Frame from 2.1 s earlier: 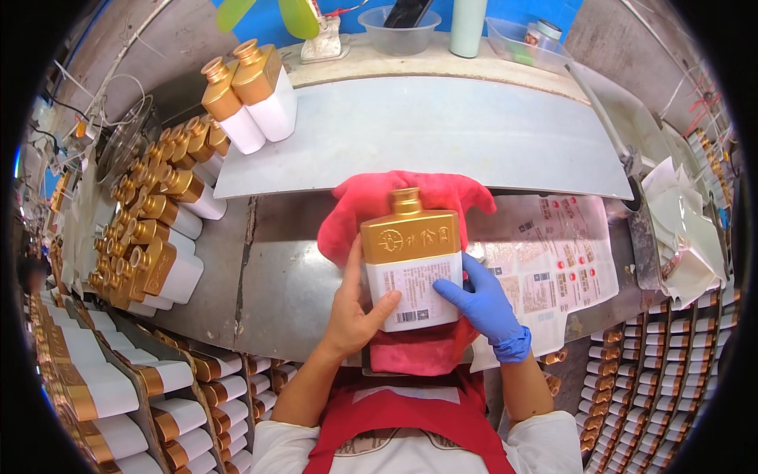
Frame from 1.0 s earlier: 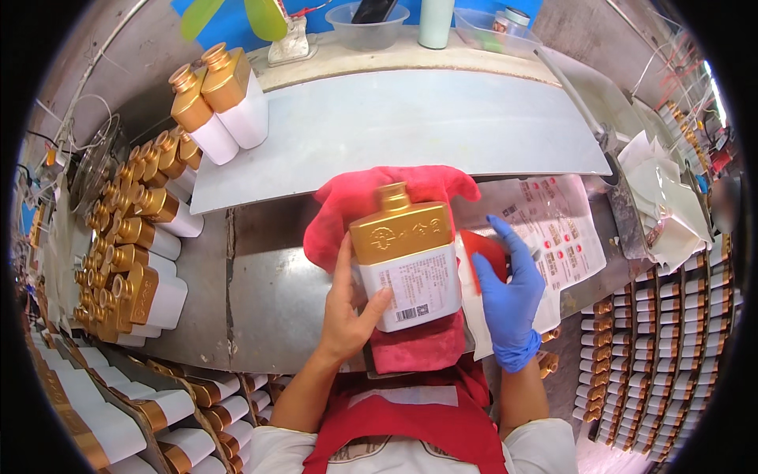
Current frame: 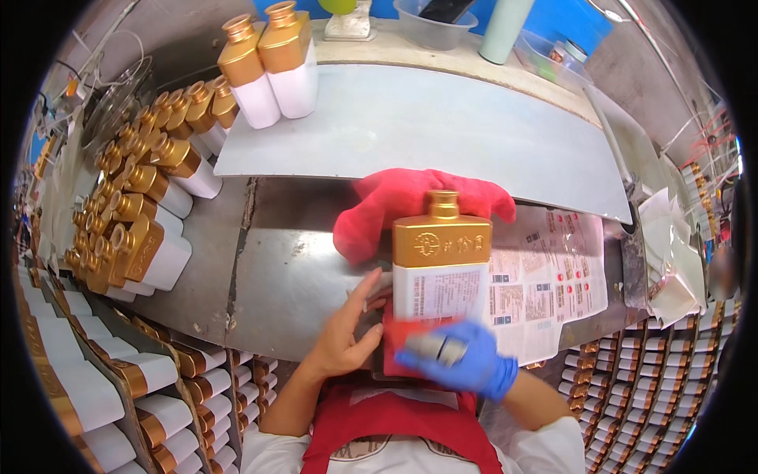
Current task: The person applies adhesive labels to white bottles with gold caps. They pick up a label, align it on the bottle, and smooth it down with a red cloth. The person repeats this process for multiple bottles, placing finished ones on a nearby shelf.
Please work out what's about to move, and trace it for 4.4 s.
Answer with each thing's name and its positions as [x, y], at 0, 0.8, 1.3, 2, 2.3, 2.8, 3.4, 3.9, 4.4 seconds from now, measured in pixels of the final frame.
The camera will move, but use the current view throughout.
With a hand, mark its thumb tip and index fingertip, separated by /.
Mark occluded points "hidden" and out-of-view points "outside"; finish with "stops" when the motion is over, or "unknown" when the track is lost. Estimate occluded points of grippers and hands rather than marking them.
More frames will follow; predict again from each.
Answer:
white bottle with gold top: [441, 267] [437, 270] [424, 271] [415, 274] [411, 274] stops
red plastic scraper: [410, 337] [458, 322] [417, 387] [560, 347] [591, 329] [580, 262] [588, 279] [587, 281] [597, 290]
left hand: [381, 328]/[375, 271] [416, 328]/[373, 262] [409, 332]/[354, 269] [399, 324]/[414, 288] [397, 325]/[409, 287] [388, 326]/[401, 289] [405, 331]/[409, 290] [401, 333]/[406, 289] [398, 328]/[408, 287]
right hand: [420, 354]/[407, 345] [461, 349]/[460, 334] [442, 386]/[432, 374] [566, 316]/[562, 302] [596, 297]/[594, 290] [584, 237]/[586, 235] [583, 254]/[602, 250] [583, 258]/[600, 255] [596, 261]/[595, 265]

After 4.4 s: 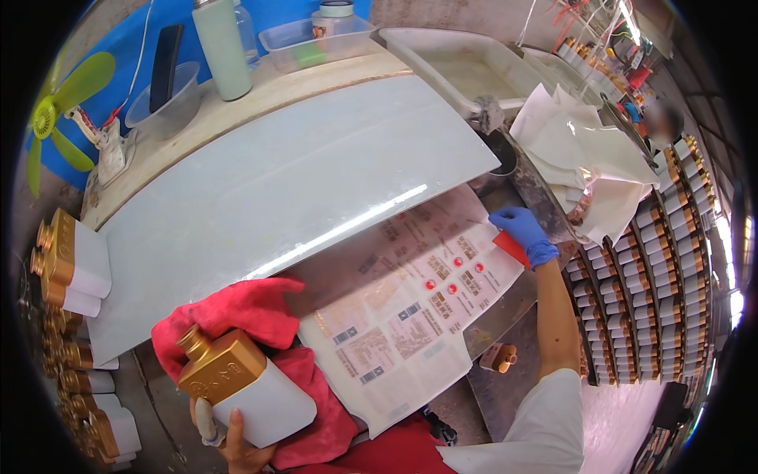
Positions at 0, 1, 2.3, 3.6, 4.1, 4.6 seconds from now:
white bottle with gold top: [245, 385] [255, 381] [239, 394] [240, 393] [235, 394] [221, 400]
red plastic scraper: [509, 246] [494, 281] [283, 373] [286, 360] [273, 368] [267, 387]
left hand: [273, 425]/[235, 407] [294, 442]/[250, 407] [210, 352]/[197, 326] [209, 356]/[199, 324] [206, 360]/[195, 323] [194, 365]/[181, 333]
right hand: [490, 219]/[494, 220] [466, 252]/[468, 249] [225, 342]/[237, 331] [219, 344]/[231, 334] [205, 356]/[239, 334] [219, 352]/[226, 343]

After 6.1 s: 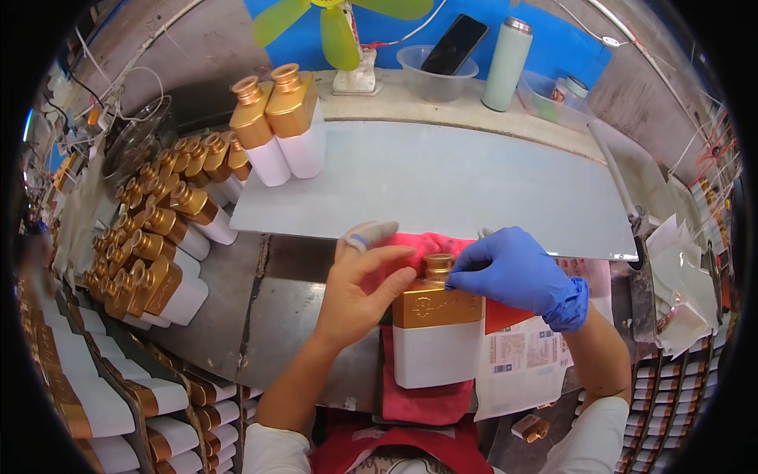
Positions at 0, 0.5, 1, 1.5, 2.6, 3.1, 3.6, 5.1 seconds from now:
red plastic scraper: [503, 316] [505, 316] [499, 320] [507, 316] [498, 288] [496, 290] [501, 287] [490, 289]
left hand: [411, 277]/[410, 255] [427, 282]/[433, 255] [425, 283]/[432, 260] [428, 284]/[435, 262] [423, 284]/[429, 264] [432, 282]/[430, 265] [421, 271]/[432, 258] [419, 284]/[430, 265]
right hand: [458, 280]/[462, 276] [463, 277]/[465, 277] [462, 280]/[462, 280] [461, 282]/[464, 277] [459, 271]/[476, 241] [458, 269]/[470, 239] [462, 264]/[472, 237] [453, 274]/[471, 246]

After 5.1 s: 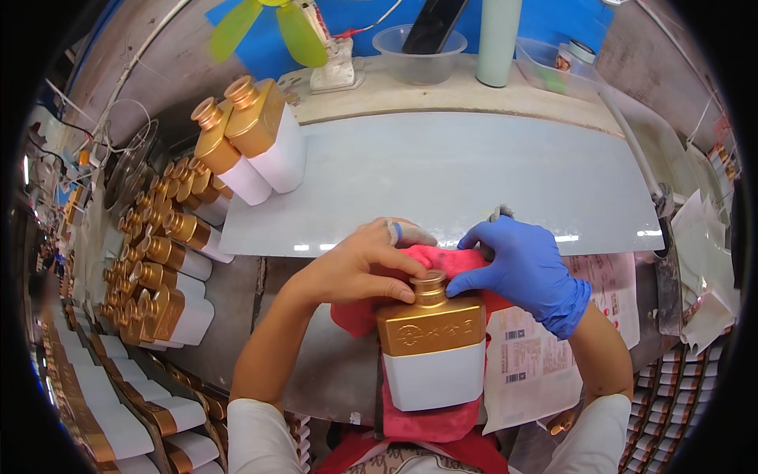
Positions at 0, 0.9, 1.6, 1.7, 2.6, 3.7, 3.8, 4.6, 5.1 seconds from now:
red plastic scraper: [495, 302] [503, 357] [482, 366] [481, 366] hidden hidden hidden hidden hidden
left hand: [412, 303]/[424, 280] [440, 362]/[416, 301] [383, 319]/[387, 312] [383, 348]/[383, 330] [404, 364]/[433, 274] [464, 355]/[476, 293] [461, 357]/[474, 294] [410, 347]/[407, 291] [363, 311]/[380, 301]
right hand: [451, 288]/[474, 252] [482, 306]/[482, 276] [478, 308]/[472, 276] [477, 310]/[471, 275] [491, 353]/[500, 301] [447, 396]/[432, 383] [447, 396]/[432, 384] [446, 388]/[436, 379] [443, 407]/[437, 395]

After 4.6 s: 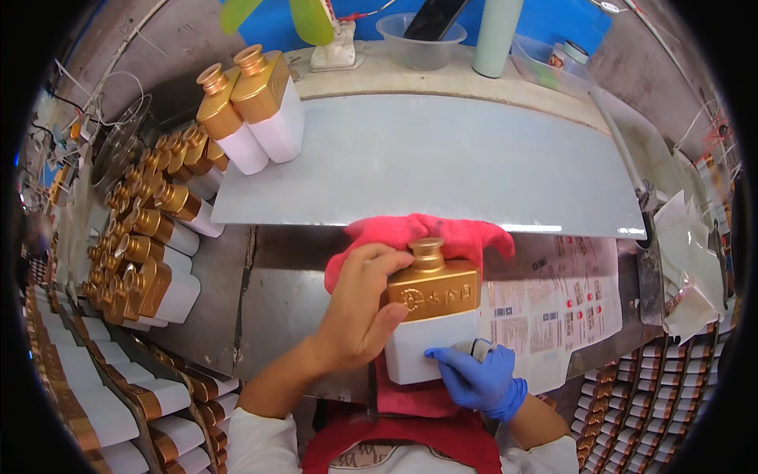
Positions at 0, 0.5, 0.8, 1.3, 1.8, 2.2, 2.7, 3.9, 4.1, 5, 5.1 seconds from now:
white bottle with gold top: [432, 318] [430, 317] [420, 312] [408, 306] [401, 307] [403, 308] [404, 306] [413, 311] stops
red plastic scraper: hidden hidden [528, 418] [565, 383] [542, 401] [539, 399] [545, 406] [552, 384] [552, 402] [518, 433] [522, 433]
clear label with red logo: [576, 322] [576, 322] [576, 322] [576, 322] [576, 322] [576, 322] [576, 322] [577, 340] [575, 369] [525, 383] [525, 383]
left hand: [410, 309]/[405, 256] [361, 274]/[377, 267] [410, 386]/[366, 324] [401, 370]/[353, 313] [400, 371]/[347, 314] [401, 372]/[348, 313] [400, 371]/[351, 314] [407, 376]/[357, 316] [405, 375]/[355, 315] [411, 369]/[359, 308] [411, 368]/[359, 308]
right hand: [439, 361]/[429, 350] [436, 379]/[432, 364] [533, 384]/[528, 379] [585, 349]/[591, 325] [564, 374]/[567, 345] [562, 370]/[566, 341] [566, 375]/[580, 356] [563, 351]/[566, 351] [560, 368]/[562, 366] [525, 398]/[516, 403] [530, 396]/[522, 400]

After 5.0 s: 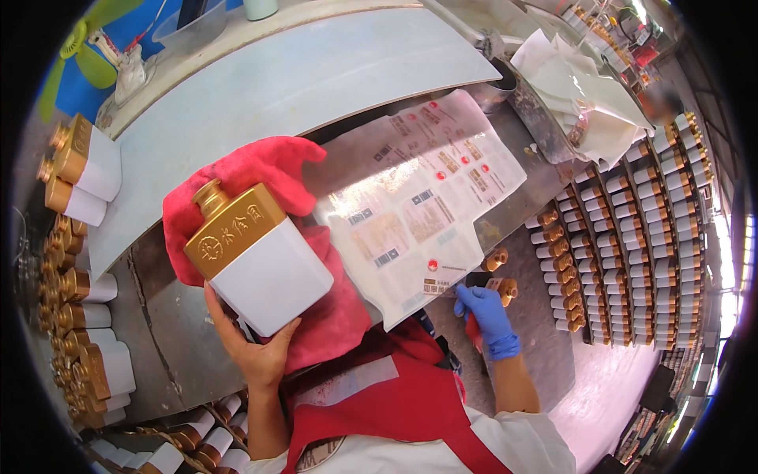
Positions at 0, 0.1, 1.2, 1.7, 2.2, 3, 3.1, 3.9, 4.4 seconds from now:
red plastic scraper: [474, 331] [479, 328] [352, 308] [367, 291] [359, 306] [341, 294] [338, 291] [360, 294] [377, 296]
clear label with red logo: [442, 277] [444, 278] [196, 327] [214, 300] [232, 293] [231, 288] [233, 287] [233, 293] [227, 292]
left hand: [295, 319]/[210, 284] [294, 318]/[210, 284] [291, 319]/[212, 270] [278, 294]/[207, 266] [257, 289]/[199, 257] [286, 290]/[199, 257] [282, 290]/[201, 259] [257, 278]/[192, 251] [276, 286]/[180, 252]
right hand: [457, 293]/[453, 301] [462, 288]/[459, 295] [303, 275]/[311, 268] [320, 263]/[322, 233] [307, 289]/[309, 224] [287, 267]/[298, 216] [286, 263]/[298, 213] [304, 282]/[306, 226] [314, 281]/[304, 226]

